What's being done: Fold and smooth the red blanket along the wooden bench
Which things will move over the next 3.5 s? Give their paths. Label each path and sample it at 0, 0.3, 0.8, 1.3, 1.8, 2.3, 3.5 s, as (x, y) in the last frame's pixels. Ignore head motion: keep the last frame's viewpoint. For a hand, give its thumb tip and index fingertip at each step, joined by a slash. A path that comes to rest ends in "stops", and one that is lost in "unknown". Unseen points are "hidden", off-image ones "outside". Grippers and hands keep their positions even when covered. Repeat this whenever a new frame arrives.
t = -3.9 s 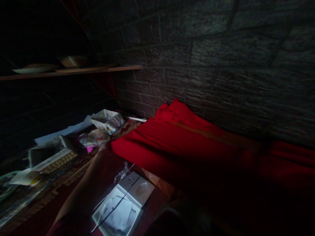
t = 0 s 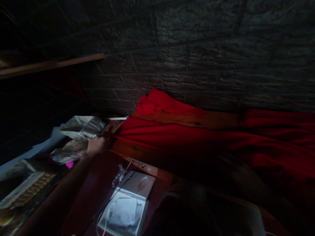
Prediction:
long red blanket: (217, 149) (215, 149) (208, 146) (201, 143) (202, 142) (202, 139) (189, 135)
left hand: (110, 138)/(107, 137) (120, 135)/(121, 128) (144, 128)/(144, 119) unknown
right hand: (228, 168)/(212, 161) (226, 166)/(211, 160) (266, 146)/(264, 136) (269, 144)/(264, 141) (275, 152)/(267, 146) (275, 134)/(271, 131) outside

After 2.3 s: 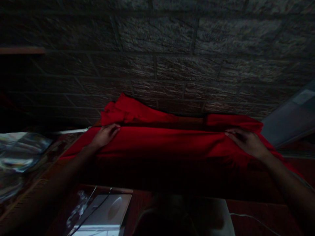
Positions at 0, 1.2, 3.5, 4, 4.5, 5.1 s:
long red blanket: (175, 147) (163, 145) (162, 147) (161, 147) (159, 145) (160, 145)
left hand: (119, 130)/(120, 128) (131, 129)/(131, 127) (131, 132)/(130, 133) (131, 131)/(131, 131) stops
right hand: (227, 136)/(224, 134) (260, 162)/(258, 155) unknown

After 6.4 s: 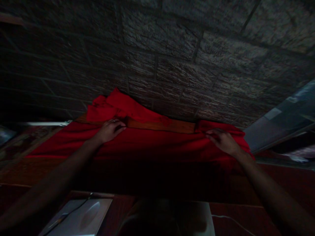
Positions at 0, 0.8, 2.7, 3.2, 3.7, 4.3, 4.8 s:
long red blanket: (150, 146) (151, 147) (154, 147) (155, 145) (157, 147) stops
left hand: (126, 128)/(125, 127) (130, 141)/(131, 129) unknown
right hand: (209, 137)/(206, 135) (208, 170)/(196, 166) (208, 135)/(206, 136) (208, 133)/(206, 135) (178, 134)/(176, 132) (166, 136)/(165, 137) (165, 137)/(163, 135)

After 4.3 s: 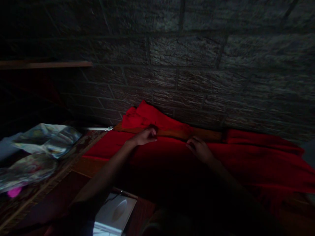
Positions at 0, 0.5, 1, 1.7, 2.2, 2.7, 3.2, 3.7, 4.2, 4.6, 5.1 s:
left hand: (157, 140)/(155, 137) (158, 139)/(158, 139) (157, 139)/(156, 140) (158, 137)/(157, 138) (161, 141)/(163, 138) (162, 146)/(165, 136) (168, 162)/(174, 144) (169, 167)/(179, 149) (169, 158)/(177, 146) (169, 164)/(176, 146) (171, 161)/(178, 147)
right hand: (187, 144)/(187, 145) (187, 146)/(184, 143) (190, 144)/(188, 144) (190, 143)/(189, 143) (187, 143)/(185, 140) (175, 165)/(174, 148) (174, 168)/(174, 149) (178, 162)/(177, 155) (177, 158)/(176, 150) (180, 158)/(185, 145) (200, 157)/(200, 145)

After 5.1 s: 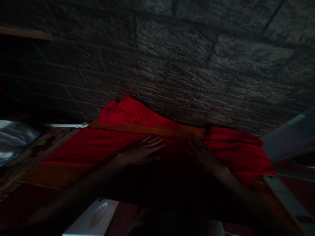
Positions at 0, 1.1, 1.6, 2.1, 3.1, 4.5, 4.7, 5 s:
long red blanket: (162, 156) (159, 156) (159, 156) (158, 156) (171, 157) (171, 161) stops
left hand: (158, 160)/(166, 145) (159, 168)/(166, 148) (160, 163)/(167, 145) (160, 157)/(165, 144) (161, 156)/(161, 138) (100, 143)/(104, 137) unknown
right hand: (186, 153)/(187, 142) (201, 162)/(200, 153) (189, 155)/(189, 144) (186, 155)/(189, 143) (165, 160)/(163, 147) (168, 160)/(167, 147) (171, 150)/(173, 139) (176, 144)/(178, 139)

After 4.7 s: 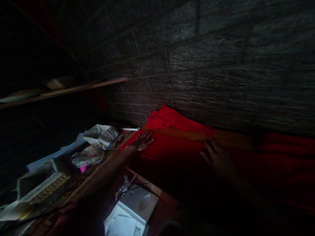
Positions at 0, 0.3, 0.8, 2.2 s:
right hand: (203, 153)/(206, 143) (210, 148)/(212, 144) (212, 150)/(208, 145) (208, 149)/(207, 142)

